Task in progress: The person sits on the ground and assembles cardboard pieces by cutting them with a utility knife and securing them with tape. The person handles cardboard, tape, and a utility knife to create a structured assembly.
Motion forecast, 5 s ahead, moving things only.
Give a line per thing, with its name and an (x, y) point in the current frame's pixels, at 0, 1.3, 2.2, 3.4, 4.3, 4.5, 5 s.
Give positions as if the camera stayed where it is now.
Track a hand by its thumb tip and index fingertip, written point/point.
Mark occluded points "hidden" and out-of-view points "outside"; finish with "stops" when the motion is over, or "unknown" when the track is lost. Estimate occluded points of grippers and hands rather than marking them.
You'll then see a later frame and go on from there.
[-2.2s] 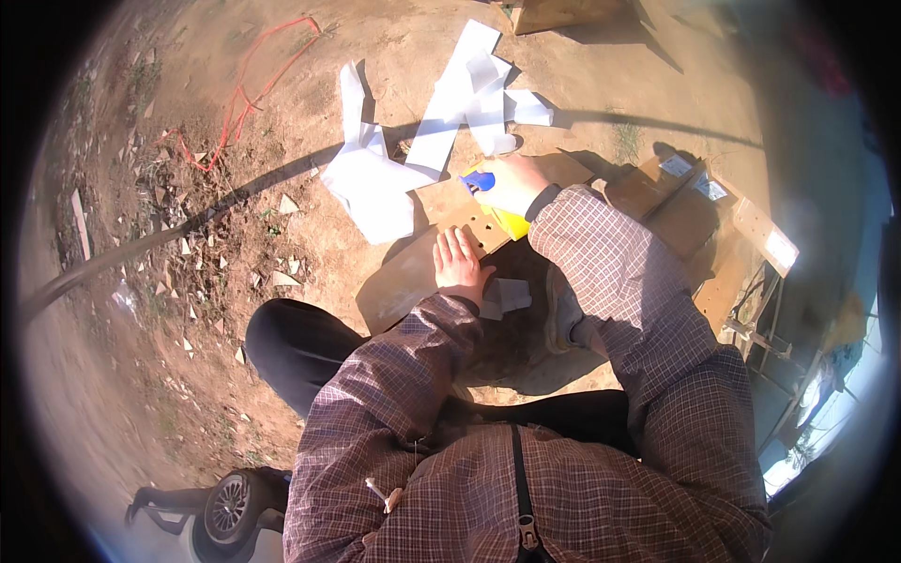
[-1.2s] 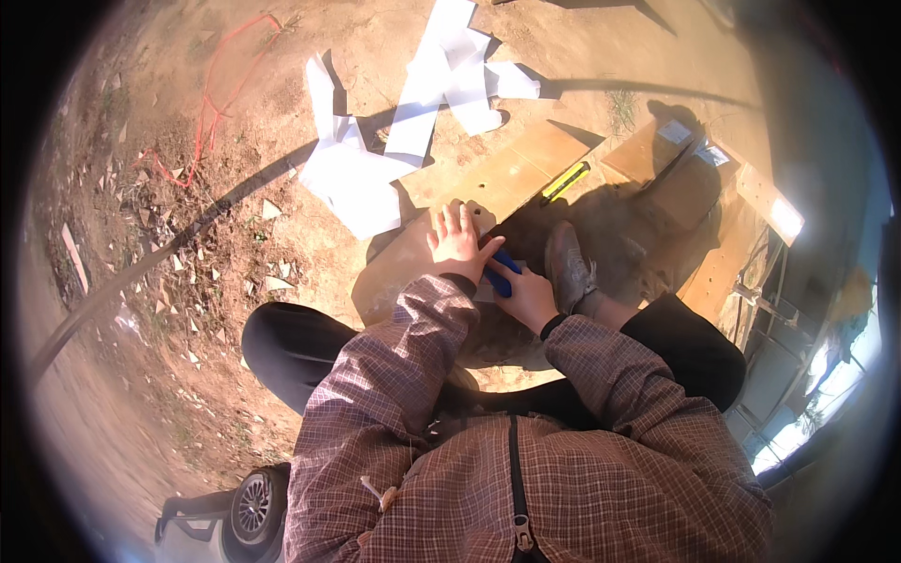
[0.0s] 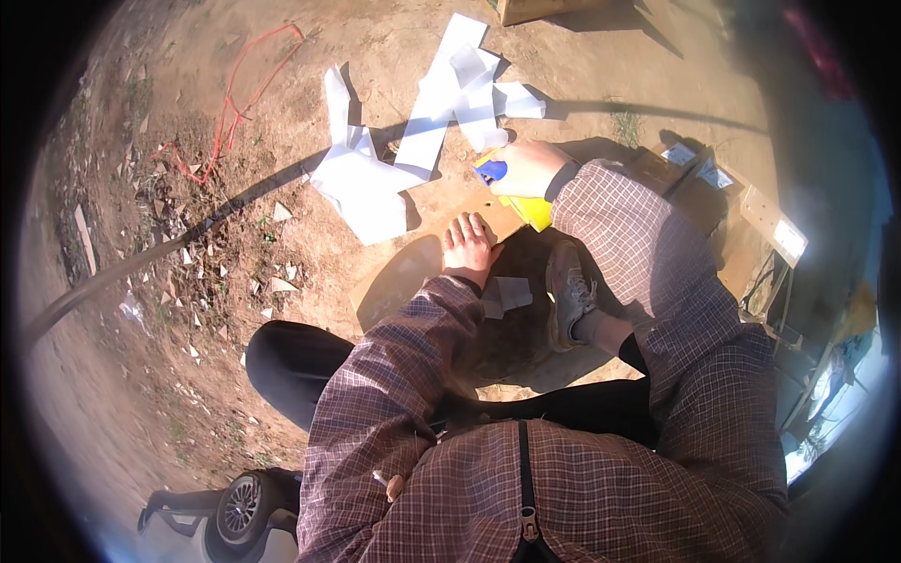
orange and blue tape dispenser with yellow tape: (515, 194) (522, 260) (512, 296) stops
long curved cardboard box with holes: (465, 225) (478, 217) (483, 215) (483, 215) (445, 231) (446, 231) (494, 214)
crumpled white label backing strip: (360, 180) (360, 180) (387, 154) (436, 153) (380, 180) stops
folded white paper strip: (481, 90) (481, 90) (485, 72) (475, 79) stops
white printed shipping label: hidden hidden hidden hidden (540, 180) (526, 194) (584, 158)
left hand: (501, 243)/(476, 214) (524, 184)/(494, 181) (404, 136)/(398, 128) (476, 184)/(480, 171) (323, 281)/(304, 301) (322, 283)/(319, 304) (345, 278)/(347, 294)
right hand: (499, 190)/(503, 166) (519, 287)/(518, 250) (542, 128)/(531, 118) (506, 177)/(497, 163) (535, 215)/(520, 191) (525, 225)/(521, 174) (624, 138)/(607, 133)

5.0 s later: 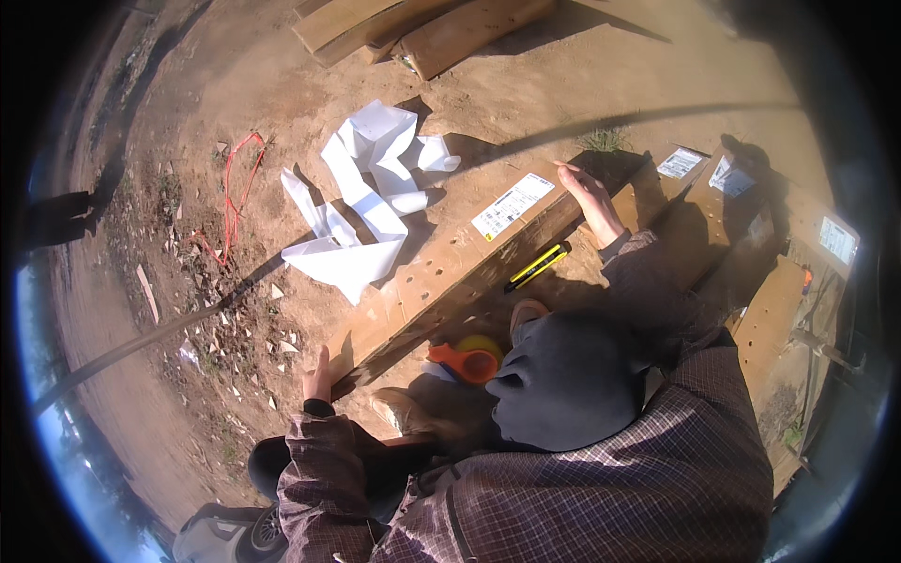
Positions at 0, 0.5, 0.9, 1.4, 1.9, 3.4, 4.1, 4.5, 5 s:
long curved cardboard box with holes: (450, 277) (599, 139) (586, 158) stops
long curved cardboard box with holes: (359, 20) (359, 20) (359, 20) (361, 10) (355, 19) (467, 96) (516, 148) (411, 259) (394, 311)
white printed shipping label: (512, 205) (658, 96) hidden hidden hidden (662, 95) stops
left hand: (325, 344)/(335, 356) (495, 232)/(488, 220) (405, 270)/(405, 253) (415, 268)/(416, 252) (417, 262)/(413, 247) (384, 180)/(378, 173) (426, 198)/(426, 194) (279, 333)/(305, 312) (271, 379)/(292, 359)
right hand: (564, 166)/(559, 162) (649, 138)/(657, 108) (450, 33)/(422, 13) (417, 8)/outside (386, 32)/(356, 21) (475, 83)/(473, 74) (590, 53)/(603, 55) (543, 119)/(536, 130) (488, 192)/(482, 214)

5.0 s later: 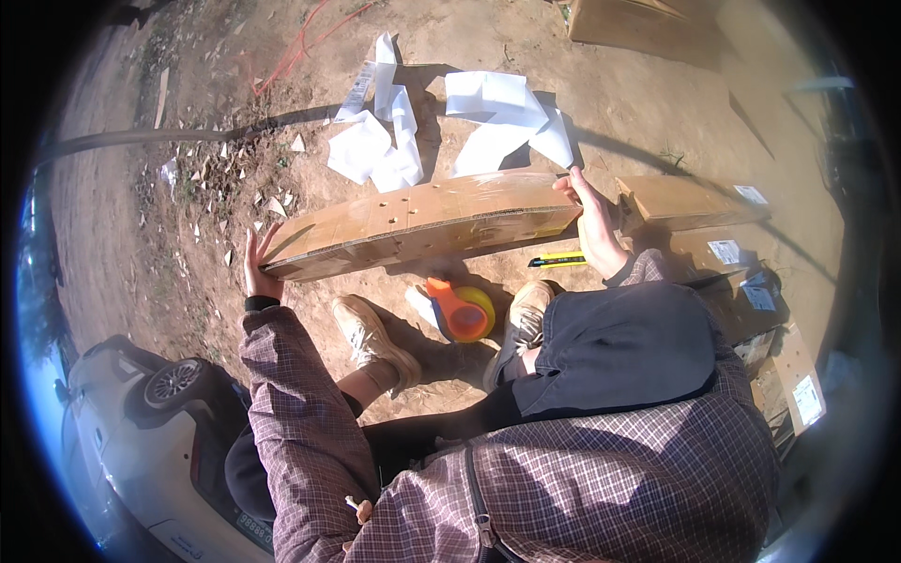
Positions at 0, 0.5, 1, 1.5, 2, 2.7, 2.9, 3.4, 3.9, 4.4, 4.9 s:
long curved cardboard box with holes: (420, 225) (437, 220) (424, 225) (416, 226) (425, 225) (423, 231) (422, 231) (421, 225) stops
yellow and black utility knife: (559, 260) (559, 260) (541, 278) (468, 231) (615, 209) (494, 200) (512, 173) (558, 196) stops
folded white paper strip: (504, 115) (504, 115) (504, 115) (504, 115) (504, 115) (504, 115) (504, 115) (504, 115) (496, 103) (505, 126) (499, 136)
left hand: (251, 233)/(282, 222) (344, 198)/(343, 190) (414, 229)/(410, 225) (423, 235)/(416, 228) (423, 241)/(419, 227) (469, 284)/(462, 243) (470, 286)/(463, 245) (455, 231)/(459, 214) (509, 149)/(495, 137) (513, 152)/(513, 146) (441, 202)/(438, 200)
right hand: (579, 170)/(559, 186) (529, 290)/(524, 282) (564, 282)/(554, 265) (495, 237)/(456, 230) (639, 226)/(610, 199) (501, 216)/(494, 181) (518, 183)/(518, 169) (532, 115)/(537, 91) (523, 94)/(515, 88) (555, 128)/(554, 118) (578, 192)/(564, 166)

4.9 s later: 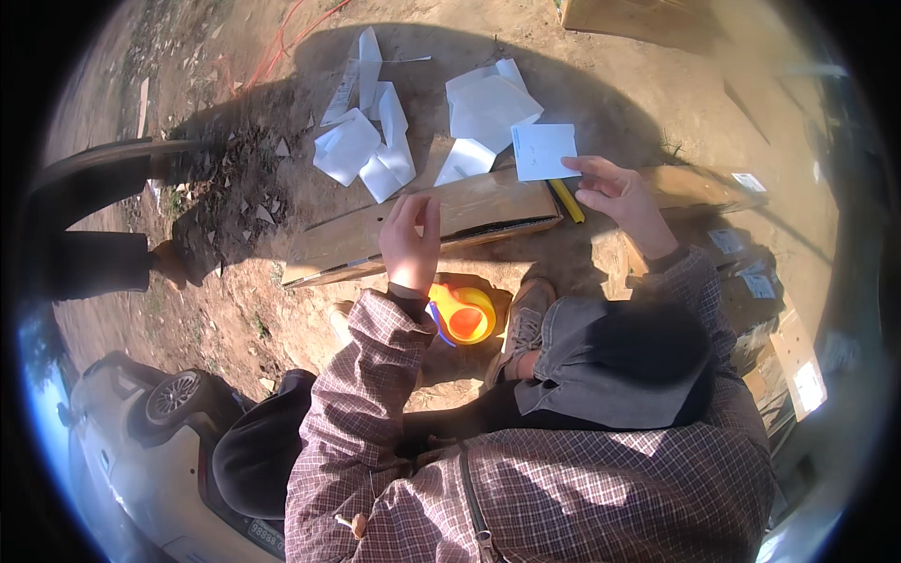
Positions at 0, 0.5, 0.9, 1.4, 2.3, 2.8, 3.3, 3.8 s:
long curved cardboard box with holes: (422, 225) (424, 226) (423, 230) (408, 222) (405, 220) (402, 221) (410, 223) (419, 226)
small white paper slip: (545, 151) (510, 240) (506, 244) (489, 240) (484, 232) (488, 232) (511, 236) (516, 238)
left hand: (438, 203)/(435, 201) (476, 266)/(467, 235) (481, 263)/(472, 240) (460, 236)/(462, 233) (463, 232)/(466, 234) (464, 233)/(463, 240) (467, 235)/(466, 242) (499, 246)/(478, 238)
right hand: (583, 189)/(568, 162) (569, 255)/(536, 240) (568, 241)/(536, 244) (552, 229)/(519, 235) (521, 238)/(498, 235) (528, 228)/(509, 232) (530, 248)/(534, 244) (528, 266)/(547, 253)

